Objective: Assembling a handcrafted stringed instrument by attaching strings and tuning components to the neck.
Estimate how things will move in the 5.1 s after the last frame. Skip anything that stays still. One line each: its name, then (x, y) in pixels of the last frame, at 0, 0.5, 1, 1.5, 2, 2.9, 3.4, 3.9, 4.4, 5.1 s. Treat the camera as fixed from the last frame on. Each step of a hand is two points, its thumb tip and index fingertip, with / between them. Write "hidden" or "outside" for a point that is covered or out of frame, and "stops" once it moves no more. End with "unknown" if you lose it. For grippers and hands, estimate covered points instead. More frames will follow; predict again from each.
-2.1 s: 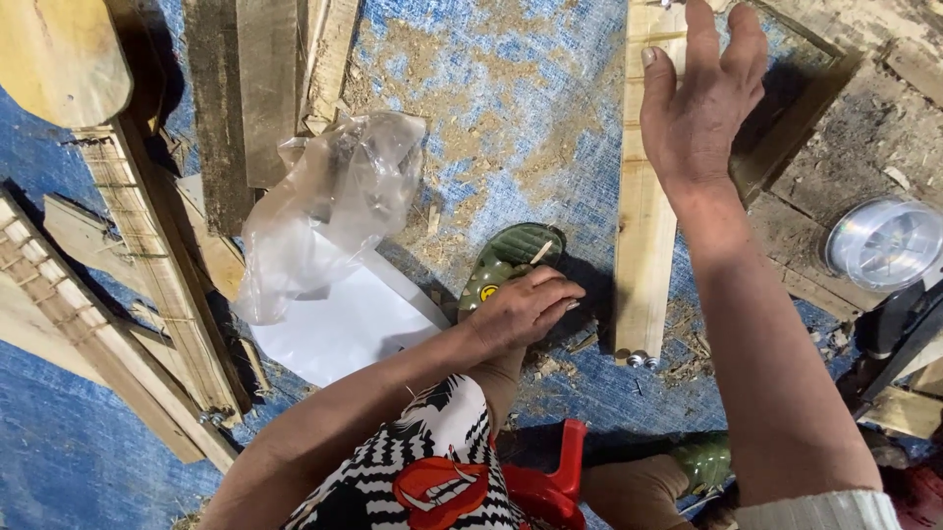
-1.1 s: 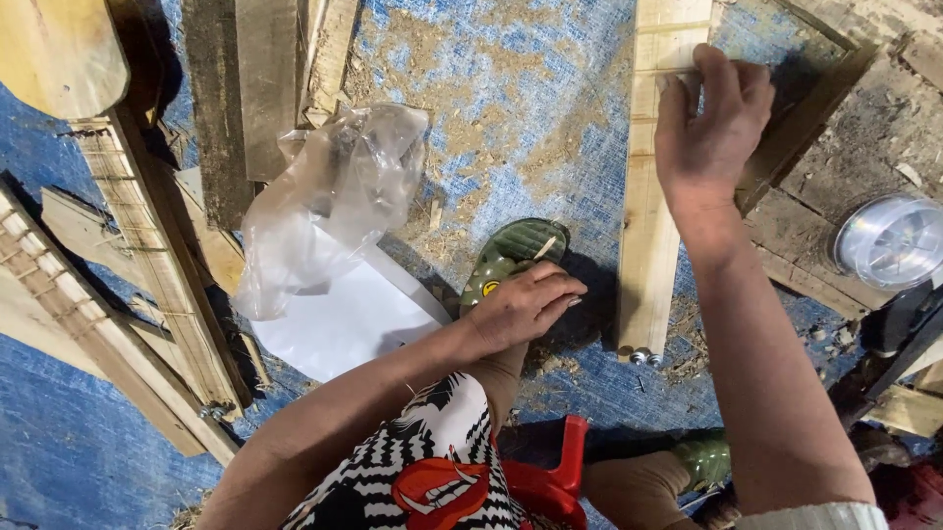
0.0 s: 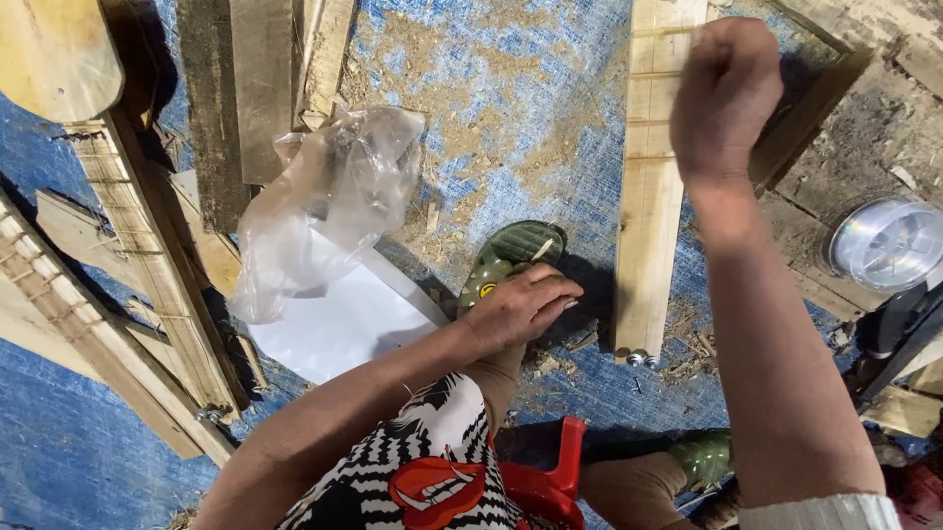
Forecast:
clear nylon string: (704, 35) (702, 246) (659, 277) (660, 271) (695, 107) (714, 16) (705, 10) (725, 7) (697, 11) (714, 8)
right hand: (714, 51)/(705, 81) (701, 254)/(685, 256) (650, 280)/(679, 266) (664, 276)/(666, 259) (692, 110)/(694, 122) (721, 28)/(714, 33) (697, 12)/(728, 49) (714, 30)/(723, 42) (692, 20)/(697, 25) outside/(732, 47)

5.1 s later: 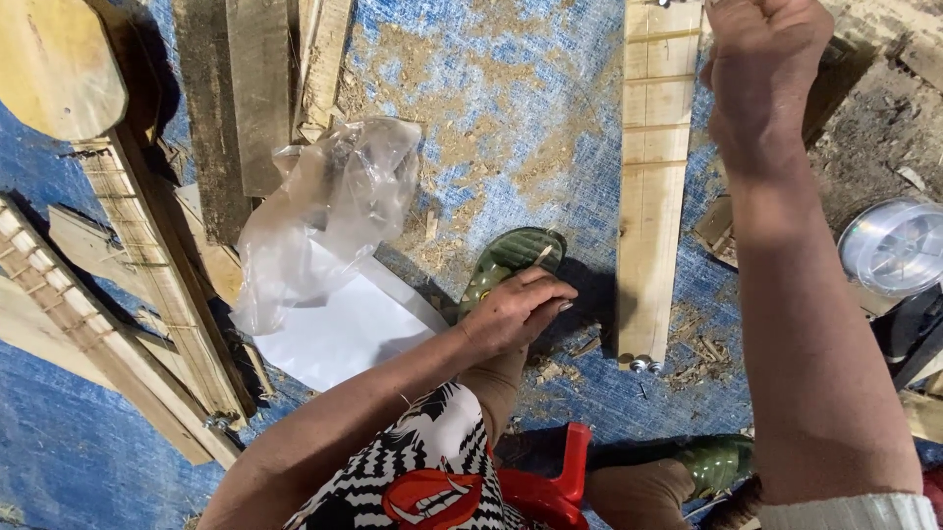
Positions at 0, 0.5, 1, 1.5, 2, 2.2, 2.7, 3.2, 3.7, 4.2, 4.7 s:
clear nylon string: (710, 4) (725, 1) outside (731, 6) (719, 7) (719, 7) (690, 47) (638, 124) (659, 121) (671, 48) (671, 34)
left hand: (563, 300)/(575, 291) (561, 300)/(574, 291) (563, 304)/(574, 293) (563, 305)/(575, 292) (563, 303)/(573, 292) (563, 304)/(573, 291) (563, 302)/(572, 290) (616, 123)/(617, 106) (653, 127)/(660, 110) (655, 13)/outside (599, 109)/(611, 99)
right hand: outside/(729, 43) outside outside/(766, 45) (718, 8)/(732, 24) (712, 12)/(728, 56) (712, 23)/(722, 36) (692, 48)/(693, 55) (647, 129)/(658, 102) (663, 115)/(676, 96) (662, 96)/(664, 99) (663, 46)/(669, 52)

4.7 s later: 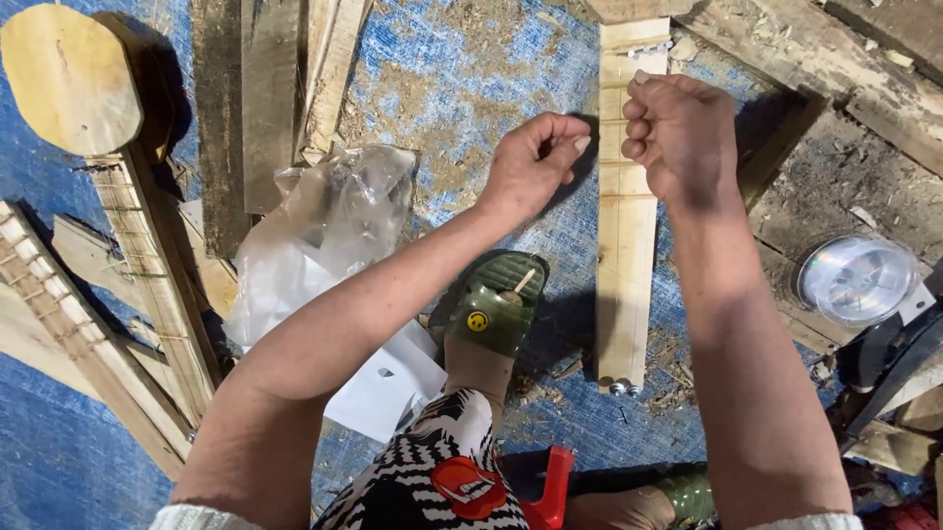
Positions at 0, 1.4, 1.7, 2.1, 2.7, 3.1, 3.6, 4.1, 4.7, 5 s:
clear nylon string: (637, 79) (626, 272) (627, 274) (623, 271) (630, 314) (641, 382) (628, 404) (635, 397) (621, 396) (624, 382)
left hand: (577, 142)/(588, 133) (599, 184)/(650, 151) (599, 130)/(651, 62) (594, 131)/(638, 55) (595, 143)/(634, 93) (657, 344)/(683, 338) (638, 375)/(637, 364) (634, 362)/(632, 352) (631, 369)/(625, 358) (628, 363)/(622, 359)
right hand: (630, 90)/(635, 95) (625, 288)/(621, 289) (617, 295)/(616, 299) (618, 294)/(617, 293) (628, 325)/(630, 317) (639, 385)/(636, 386) (628, 412)/(630, 404) (641, 401)/(643, 397) (616, 408)/(617, 401) (625, 403)/(622, 397)

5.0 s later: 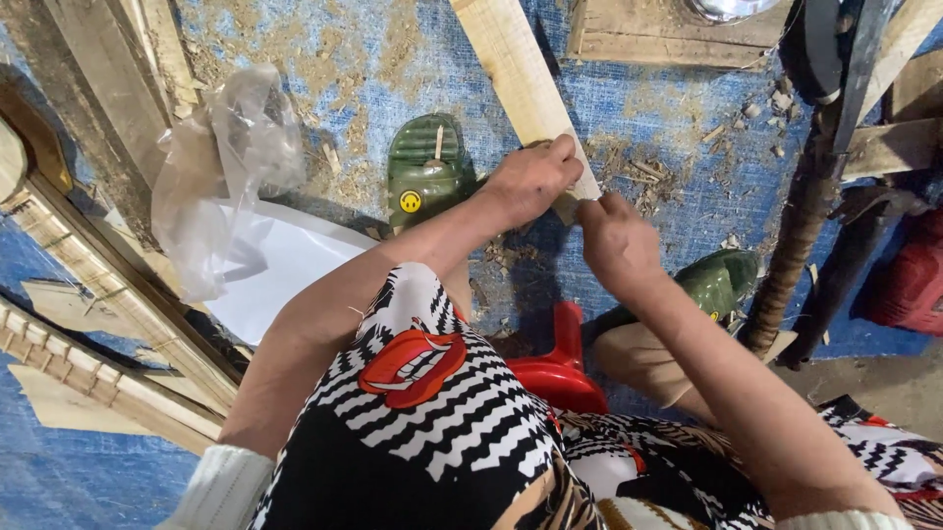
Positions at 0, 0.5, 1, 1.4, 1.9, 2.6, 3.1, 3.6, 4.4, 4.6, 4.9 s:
clear nylon string: (579, 200) (591, 170) (602, 208) (591, 220) (588, 213) (590, 224) (588, 225) (582, 199) (592, 173) (593, 177) (600, 182)
left hand: (574, 180)/(567, 179) (575, 180)/(569, 178) (581, 186)/(571, 180) (580, 187)/(571, 179) (588, 209)/(591, 209) (600, 189)/(609, 179) (585, 195)/(591, 189) (573, 196)/(580, 190) (581, 191)/(580, 180) (581, 189)/(590, 185) (587, 191)/(591, 187)
right hand: (587, 220)/(583, 216) (596, 171)/(596, 168) (618, 219)/(614, 219) (596, 236)/(596, 231) (588, 227)/(586, 222) (594, 239)/(593, 231) (593, 241)/(590, 234) (583, 209)/(575, 203) (598, 174)/(589, 169) (601, 175)/(594, 169) (608, 174)/(608, 171)

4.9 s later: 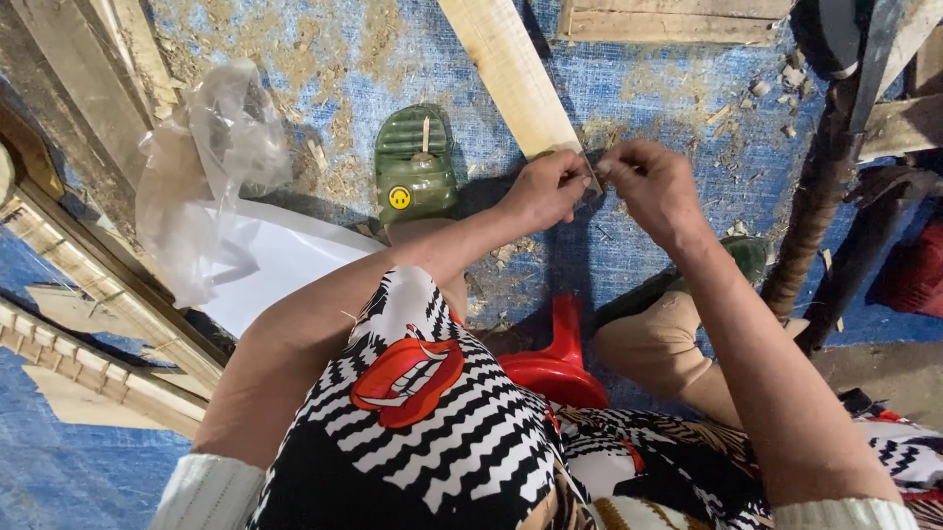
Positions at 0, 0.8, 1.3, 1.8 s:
clear nylon string: (595, 171) (593, 178) (608, 176) (587, 214)
right hand: (603, 163)/(602, 159) (600, 175)/(598, 170) (625, 175)/(620, 171) (589, 222)/(591, 229)

